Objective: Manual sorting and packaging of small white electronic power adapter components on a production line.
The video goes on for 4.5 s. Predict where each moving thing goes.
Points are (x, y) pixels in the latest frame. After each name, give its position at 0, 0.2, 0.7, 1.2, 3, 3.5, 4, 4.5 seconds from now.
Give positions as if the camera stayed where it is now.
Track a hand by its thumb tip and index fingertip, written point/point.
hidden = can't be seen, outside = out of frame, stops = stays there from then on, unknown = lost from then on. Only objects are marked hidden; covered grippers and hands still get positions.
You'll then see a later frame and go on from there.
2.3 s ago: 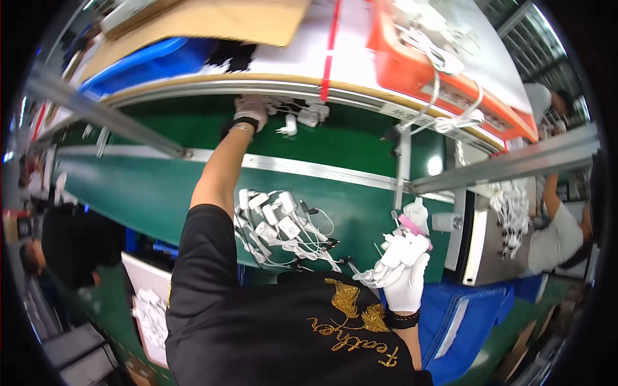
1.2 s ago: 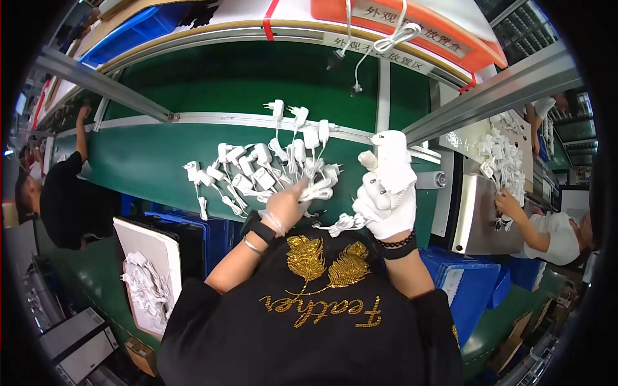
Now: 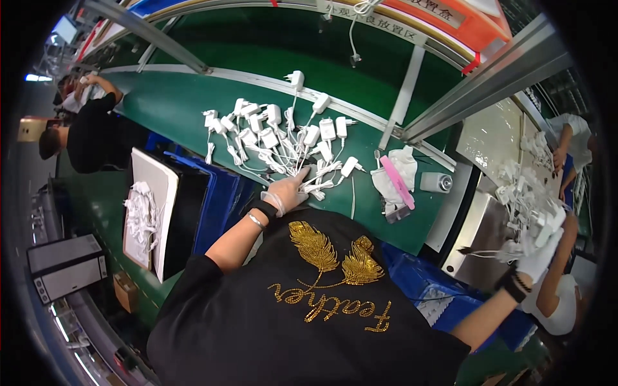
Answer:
white power adapter: (327, 129) (327, 129) (327, 125) (289, 109) (305, 152) (308, 154) (318, 155) (319, 155)
white power adapter: (342, 126) (342, 126) (342, 126) (352, 125) (341, 162) (338, 170) (338, 169) (340, 162)
left hand: (306, 193)/(307, 168) (301, 196)/(301, 171) (336, 133)/(328, 115) (286, 120)/(283, 100) (317, 176)/(314, 130) (329, 168)/(327, 143) (332, 166)/(331, 147) (330, 154)/(331, 145)
right hand: (547, 235)/(546, 219) (555, 221)/(559, 205) (429, 161)/(438, 143) (340, 131)/(362, 109) (327, 180)/(351, 139) (327, 190)/(350, 151) (352, 181)/(379, 148) (444, 185)/(456, 184)

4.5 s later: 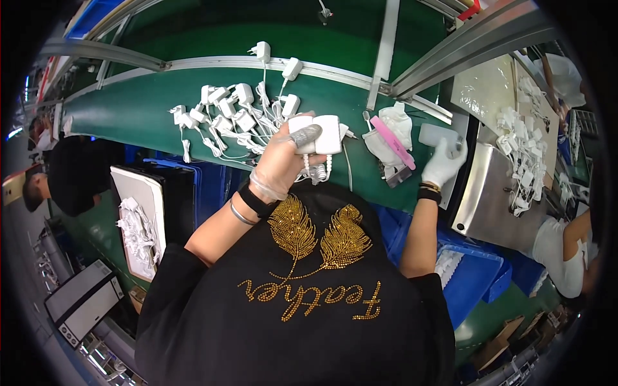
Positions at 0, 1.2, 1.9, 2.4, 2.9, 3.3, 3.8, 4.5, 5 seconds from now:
white power adapter: (301, 132) (284, 126) (310, 148) (291, 142) (292, 129) (347, 108) (403, 115) (553, 177) hidden
white power adapter: (326, 134) (315, 124) (343, 140) (325, 136) (322, 122) (375, 103) (419, 154) (562, 183) hidden
left hand: (313, 128)/(313, 116) (307, 122)/(296, 109) (332, 164)/(315, 124) (305, 144)/(300, 120) (290, 130)/(291, 107) (315, 186)/(325, 168) (270, 141)/(274, 125) (306, 153)/(303, 136) (313, 130)/(303, 107)
right hand: (443, 140)/(456, 138) (321, 174)/(322, 142) (325, 163)/(353, 111) (308, 154)/(328, 102) (310, 145)/(332, 93) (391, 103)/(357, 75) (408, 132)/(358, 103) (563, 187)/(558, 173) (451, 127)/(447, 118)

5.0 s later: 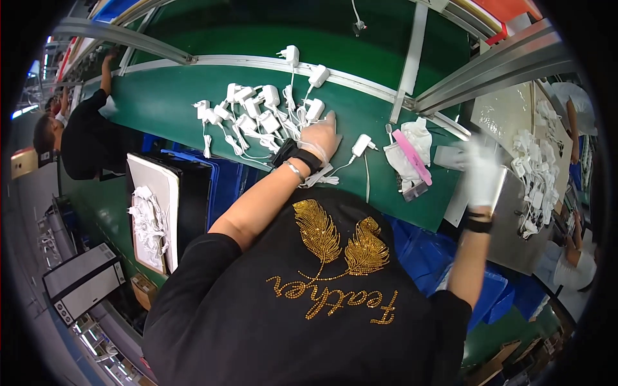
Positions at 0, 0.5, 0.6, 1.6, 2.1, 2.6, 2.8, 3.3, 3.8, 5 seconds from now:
white power adapter: (326, 125) (294, 128) (297, 129) (266, 166) (332, 155) (321, 149) (313, 144) (348, 152) (410, 131) (530, 184)
white power adapter: (361, 145) (366, 145) (372, 142) (346, 159) (370, 162) (361, 155) (361, 148) (361, 143) (420, 165) (522, 229)
left hand: (337, 137)/(329, 114) (303, 142)/(295, 110) (308, 148)/(298, 109) (280, 184)/(273, 140) (343, 181)/(335, 124) (326, 155)/(329, 122) (299, 126)/(326, 119) (340, 151)/(345, 124) (317, 132)/(319, 116) (326, 163)/(327, 165)
right hand: (471, 147)/(467, 137) (359, 145)/(374, 121) (365, 144)/(381, 120) (330, 181)/(345, 136) (347, 180)/(371, 140) (339, 173)/(367, 128) (341, 165)/(374, 120) (363, 153)/(377, 122) (422, 147)/(379, 124) (509, 240)/(513, 199)

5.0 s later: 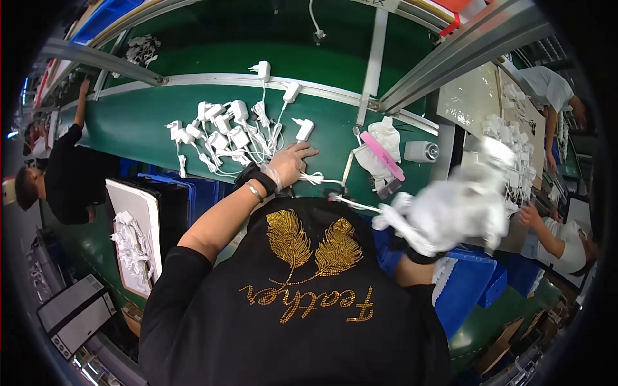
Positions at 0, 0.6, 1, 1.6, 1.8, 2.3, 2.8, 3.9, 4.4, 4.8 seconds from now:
white power adapter: (494, 157) (548, 166) hidden hidden hidden hidden hidden hidden hidden hidden
white power adapter: (491, 198) (547, 178) hidden hidden hidden hidden hidden hidden hidden hidden
white power adapter: (292, 92) (292, 92) (290, 91) (247, 95) (255, 116) (292, 138) (297, 148) (282, 161) (306, 153) (354, 140)
white power adapter: (305, 129) (305, 129) (305, 129) (306, 130) (328, 119) (358, 134) (332, 151) (325, 170) (319, 154) (373, 123)
left hand: (298, 172)/(299, 174) (291, 144)/(298, 132) (292, 104)/(282, 82) (259, 104)/(247, 82) (268, 131)/(250, 97) (311, 158)/(298, 113) (310, 170)/(302, 126) (270, 136)/(297, 146) (303, 145)/(310, 130) (289, 128)/(286, 115)
right hand: (484, 216)/(480, 175) (553, 174)/(549, 167) (509, 130)/(503, 120) (302, 129)/(307, 123) (327, 124)/(319, 122) (351, 144)/(361, 115) (314, 177)/(333, 128) (313, 182)/(324, 143) (303, 160)/(323, 124) (395, 124)/(345, 112)

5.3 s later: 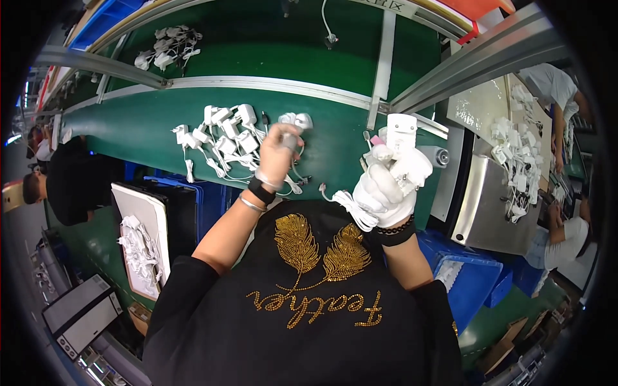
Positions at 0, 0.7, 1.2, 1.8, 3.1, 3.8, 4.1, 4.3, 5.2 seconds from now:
white power adapter: (401, 134) (483, 158) (559, 191) hidden hidden hidden hidden hidden hidden
white power adapter: (414, 167) (473, 170) (558, 202) hidden hidden hidden hidden hidden hidden
white power adapter: (302, 121) (312, 111) (330, 114) (324, 113) (354, 157) (351, 163) (376, 158) (330, 146) (357, 156)
white power adapter: (246, 115) (246, 115) (246, 115) (251, 107) (306, 157) (302, 159) (282, 159) (282, 155) (330, 140)
bunch of white power adapters: (171, 48) (171, 48) (171, 48) (171, 48) (171, 48) (171, 48) (171, 48) (171, 48) (207, 43)
left hand: (294, 138)/(298, 132) (317, 165)/(323, 156) (275, 126)/(265, 110) (258, 116)/(247, 96) (332, 183)/(321, 126) (329, 173)/(324, 146) (286, 139)/(308, 139) (287, 132)/(307, 131) (264, 43)/(244, 29)
right hand: (403, 149)/(383, 152) (496, 169)/(472, 145) (557, 164)/(562, 166) (313, 126)/(328, 99) (336, 175)/(351, 133) (338, 176)/(346, 144) (365, 161)/(366, 133) (321, 161)/(329, 127) (354, 159)/(356, 144)

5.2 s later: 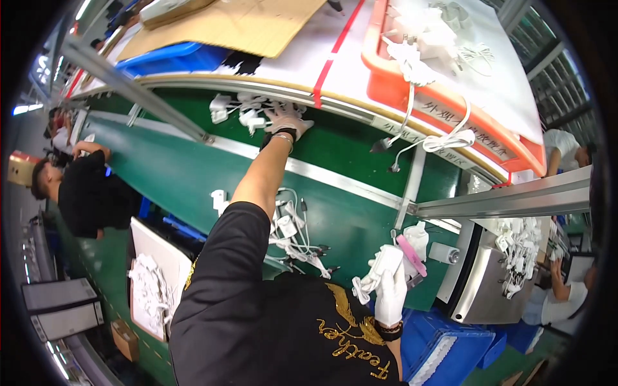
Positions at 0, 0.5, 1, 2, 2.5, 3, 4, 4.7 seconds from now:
white power adapter: (389, 261) (390, 255) (414, 238) (497, 267) (547, 261) hidden hidden hidden
white power adapter: (383, 264) (383, 260) (399, 243) (487, 282) (543, 268) hidden hidden hidden
bunch of white power adapters: (256, 109) (268, 114) (319, 185) (363, 245) (368, 254) stops
white power adapter: hidden hidden hidden (359, 212) (359, 212) (356, 213) (359, 253) (358, 270)
white power adapter: hidden hidden hidden (384, 199) (384, 199) (382, 199) (394, 262) (392, 276)
left hand: (310, 123)/(292, 102) (306, 133)/(301, 125) (318, 222)/(325, 213) (322, 279)/(331, 264) (353, 228)/(353, 208) (358, 221)/(355, 201) (368, 274)/(365, 224) (364, 285)/(365, 251)
right hand: (389, 267)/(389, 250) (389, 261)/(388, 247) (434, 241)/(400, 232) (506, 273)/(486, 267) (546, 248)/(548, 240) (378, 206)/(397, 186) (381, 281)/(403, 229) (370, 287)/(389, 258)

